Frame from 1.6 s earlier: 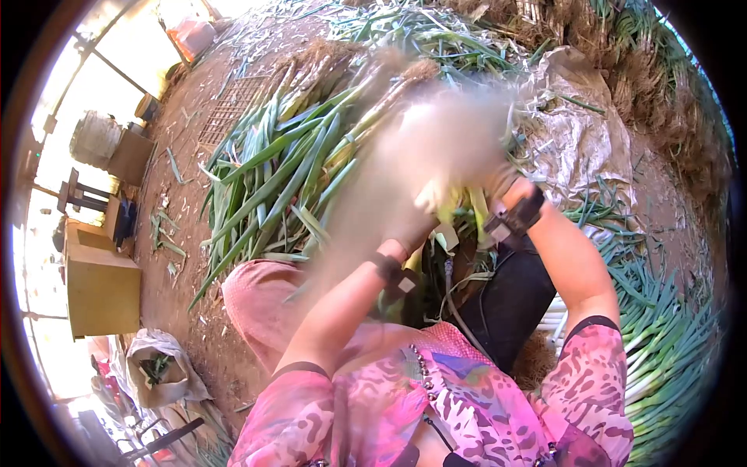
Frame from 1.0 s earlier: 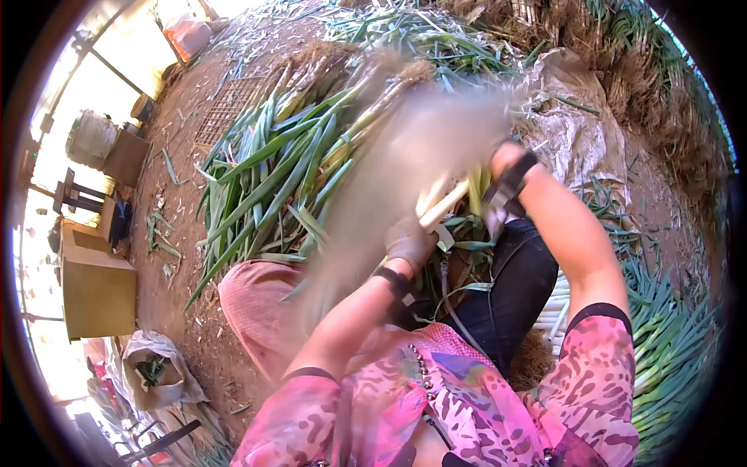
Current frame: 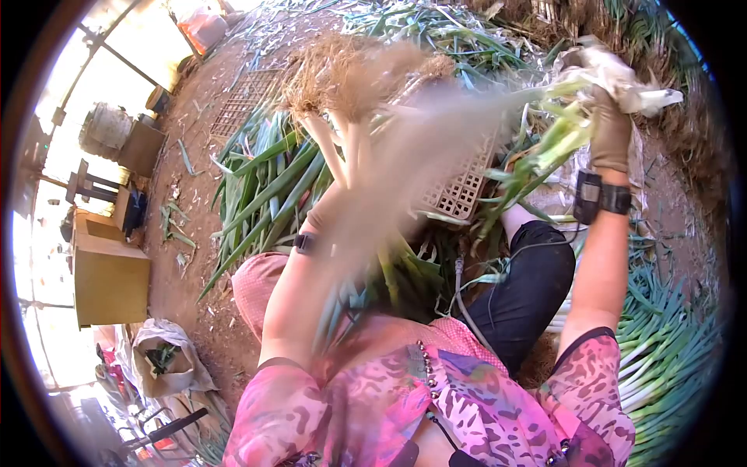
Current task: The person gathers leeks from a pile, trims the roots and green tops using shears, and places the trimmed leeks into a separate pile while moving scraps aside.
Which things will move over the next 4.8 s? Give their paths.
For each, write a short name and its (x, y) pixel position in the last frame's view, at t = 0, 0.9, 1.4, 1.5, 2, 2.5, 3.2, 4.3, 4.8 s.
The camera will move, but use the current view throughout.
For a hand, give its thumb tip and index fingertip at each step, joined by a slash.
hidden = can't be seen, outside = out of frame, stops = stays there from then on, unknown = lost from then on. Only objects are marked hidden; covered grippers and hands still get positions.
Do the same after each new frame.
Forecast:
bunch of peeled leeks: (368, 201) (417, 236) (421, 236) (417, 235) (347, 148) (320, 158) (266, 93) (632, 239) (589, 254)
handful of leek peelings: (584, 99) (454, 195) (451, 182) (505, 97) (470, 297) (480, 12) hidden hidden hidden
left hand: (371, 195)/(381, 179) (431, 212)/(435, 202) (432, 222)/(440, 211) (427, 220)/(431, 211) (311, 88)/(323, 75) (241, 94)/(291, 42) (220, 23)/(235, 12) (465, 126)/(459, 118) (445, 191)/(441, 187)
right hand: (577, 94)/(570, 92) (444, 152)/(432, 130) (446, 142)/(438, 126) (496, 101)/(497, 92) (480, 270)/(462, 264) (367, 153)/(340, 119) (451, 235)/(444, 209) (614, 248)/(613, 253) (560, 260)/(562, 276)

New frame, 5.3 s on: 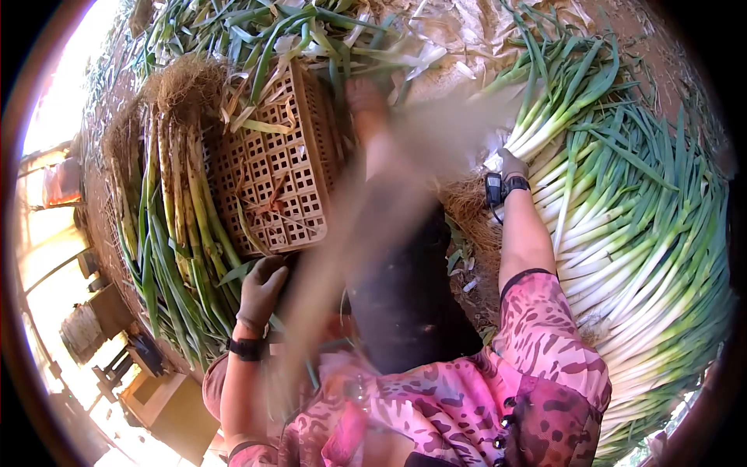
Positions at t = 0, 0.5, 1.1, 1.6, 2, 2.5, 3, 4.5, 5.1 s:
metal hand tool with hose: hidden hidden (265, 347) (488, 373) (512, 302) (549, 292) (326, 385) (279, 286) (278, 284)
leek with long blue-green leaves: hidden hidden hidden hidden hidden hidden hidden (149, 346) (117, 274)
left hand: (286, 273)/(284, 263) (368, 297)/(374, 290) (341, 408)/(331, 397) (468, 427)/(458, 413) (427, 422)/(432, 406) (304, 397)/(307, 380) (227, 343)/(218, 326) (189, 345)/(177, 324) (126, 283)/(122, 285)
right hand: (498, 147)/(502, 159) (485, 186)/(498, 186) (341, 411)/(349, 365) (473, 372)/(460, 367) (512, 307)/(502, 311) (540, 286)/(522, 296) (327, 390)/(311, 374) (282, 307)/(294, 302) (284, 312)/(300, 306)

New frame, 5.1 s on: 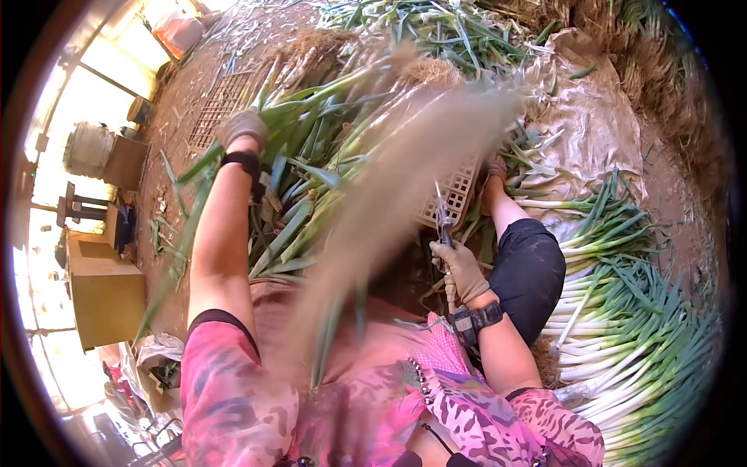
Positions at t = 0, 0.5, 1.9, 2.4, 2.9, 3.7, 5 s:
metal hand tool with hose: (444, 223) (435, 222) (440, 255) (441, 217) (446, 231) (455, 190) (439, 240)
leek with long blue-green leaves: (292, 105) (312, 103) stops
single leek with roots: hidden (364, 152) (406, 244) (403, 251) (415, 239) (430, 236) (437, 237)
left hand: (275, 122)/(260, 121) (372, 184)/(355, 163) (409, 246)/(415, 235) (423, 255)/(416, 257) (425, 269)/(424, 242) (423, 241)/(427, 247) (398, 239)/(383, 232)
right hand: (434, 244)/(436, 252) (426, 246)/(430, 253) (436, 290)/(440, 284) (427, 223)/(436, 221) (434, 248)/(446, 244) (433, 190)/(447, 193) (430, 265)/(445, 262)

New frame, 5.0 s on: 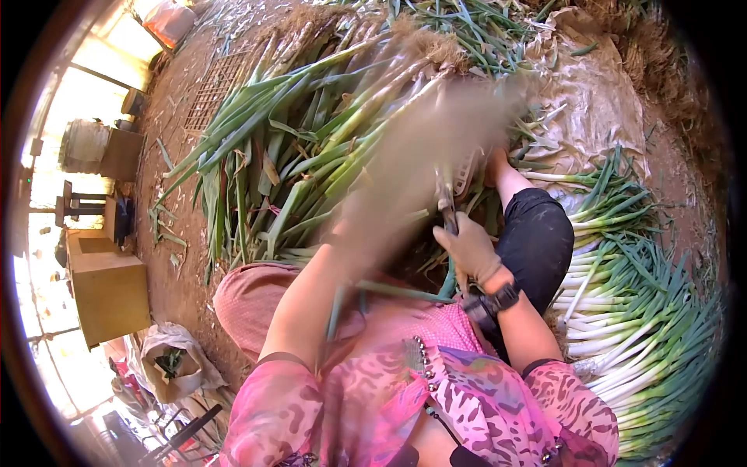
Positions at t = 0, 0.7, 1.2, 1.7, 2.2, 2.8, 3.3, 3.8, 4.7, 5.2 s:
metal hand tool with hose: (446, 205) (457, 169) (452, 168) (449, 193) (446, 212) (443, 222) (448, 219) (466, 168) (469, 135) (461, 175)
single leek with roots: (379, 187) (425, 199) (423, 195) (440, 207) (452, 190) stops
single leek with roots: hidden hidden hidden (376, 134) (374, 146) (392, 142) (406, 175) (443, 184) stops
left hand: (403, 205)/(388, 199) (428, 214)/(418, 213) (430, 214)/(420, 210) (428, 205)/(420, 200) (371, 172)/(352, 157) (412, 173)/(405, 155) (420, 183)/(413, 161) (436, 199)/(434, 188) (434, 207)/(437, 196) (443, 210)/(443, 199)
right hand: (437, 231)/(452, 228) (447, 179)/(463, 182) (438, 182)/(453, 178) (440, 212)/(458, 208) (439, 238)/(456, 236) (432, 246)/(449, 244) (439, 244)/(457, 240) (456, 176)/(474, 180) (456, 143)/(469, 146) (452, 187)/(472, 185)

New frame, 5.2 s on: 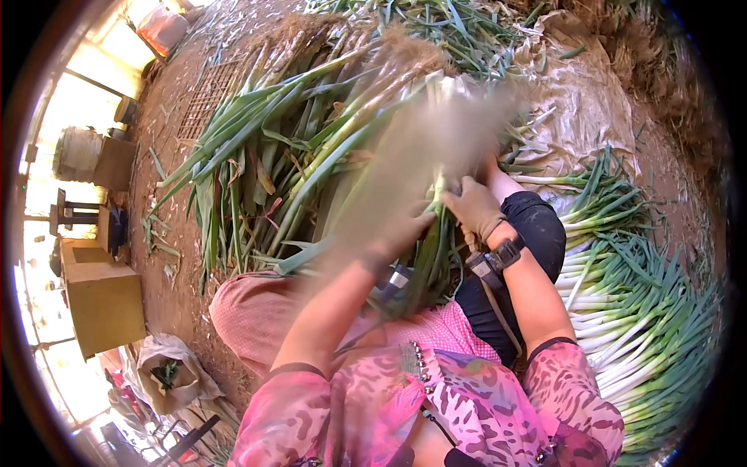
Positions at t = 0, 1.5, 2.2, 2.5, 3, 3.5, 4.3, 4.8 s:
metal hand tool with hose: (453, 181) (439, 198) (442, 200) (439, 167) (431, 193) (439, 150) (426, 195) (439, 193)
single leek with roots: hidden (419, 190) (413, 197) (408, 197) (402, 197) (418, 195) (431, 184) (431, 184)
thick leek with roots: hidden (334, 143) (334, 143) (334, 143) (334, 143) (334, 143) (340, 134) (366, 142)
left hand: (435, 215)/(435, 205) (428, 211)/(413, 198) (421, 220)/(405, 204) (419, 219)/(405, 209) (411, 217)/(408, 216) (421, 236)/(411, 235) (338, 168)/(327, 154) (363, 176)/(346, 168)
right hand: (444, 192)/(464, 190) (430, 210)/(450, 210) (432, 216)/(452, 214) (426, 175)/(444, 176) (426, 207)/(444, 201) (422, 156)/(437, 157) (418, 211)/(438, 207) (427, 207)/(443, 210)

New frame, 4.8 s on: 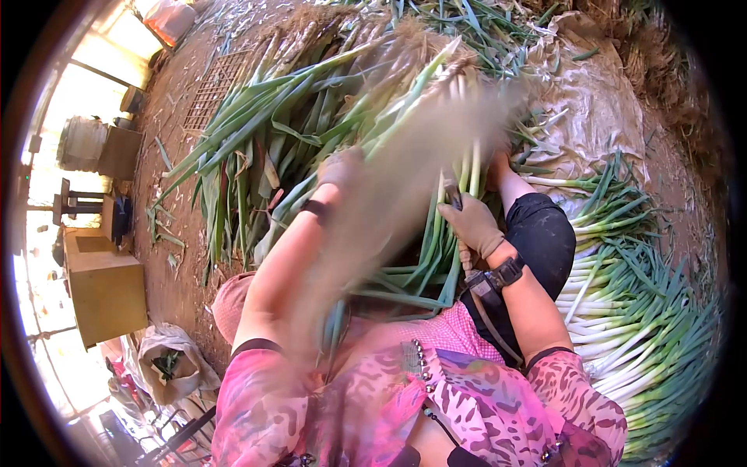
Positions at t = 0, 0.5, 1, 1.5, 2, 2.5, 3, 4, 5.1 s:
metal hand tool with hose: (452, 193) (432, 220) (457, 162) (458, 161) (460, 153) (449, 161) (464, 150) (428, 217) (446, 148)
thick leek with roots: (379, 138) (397, 145) (400, 160) (412, 193) (436, 185) (432, 182) (432, 182) (432, 182) hidden
loose green leek leaf: hidden (424, 64) (424, 64) (424, 64) (424, 64) (405, 72) (429, 47) hidden hidden
single leek with roots: hidden hidden hidden hidden hidden hidden hidden (380, 132) (431, 183)
left hand: (374, 172)/(357, 164) (384, 194)/(372, 180) (409, 197)/(399, 186) (398, 253)/(390, 252) (402, 248)/(393, 242) (401, 148)/(374, 125) (387, 100)/(383, 90) (391, 168)/(387, 166) (419, 206)/(413, 205)
right hand: (440, 207)/(455, 210) (424, 228)/(441, 226) (444, 170)/(458, 169) (449, 170)/(464, 172) (449, 163)/(466, 164) (437, 172)/(455, 173) (451, 152)/(461, 151) (420, 236)/(435, 227) (434, 155)/(449, 158)

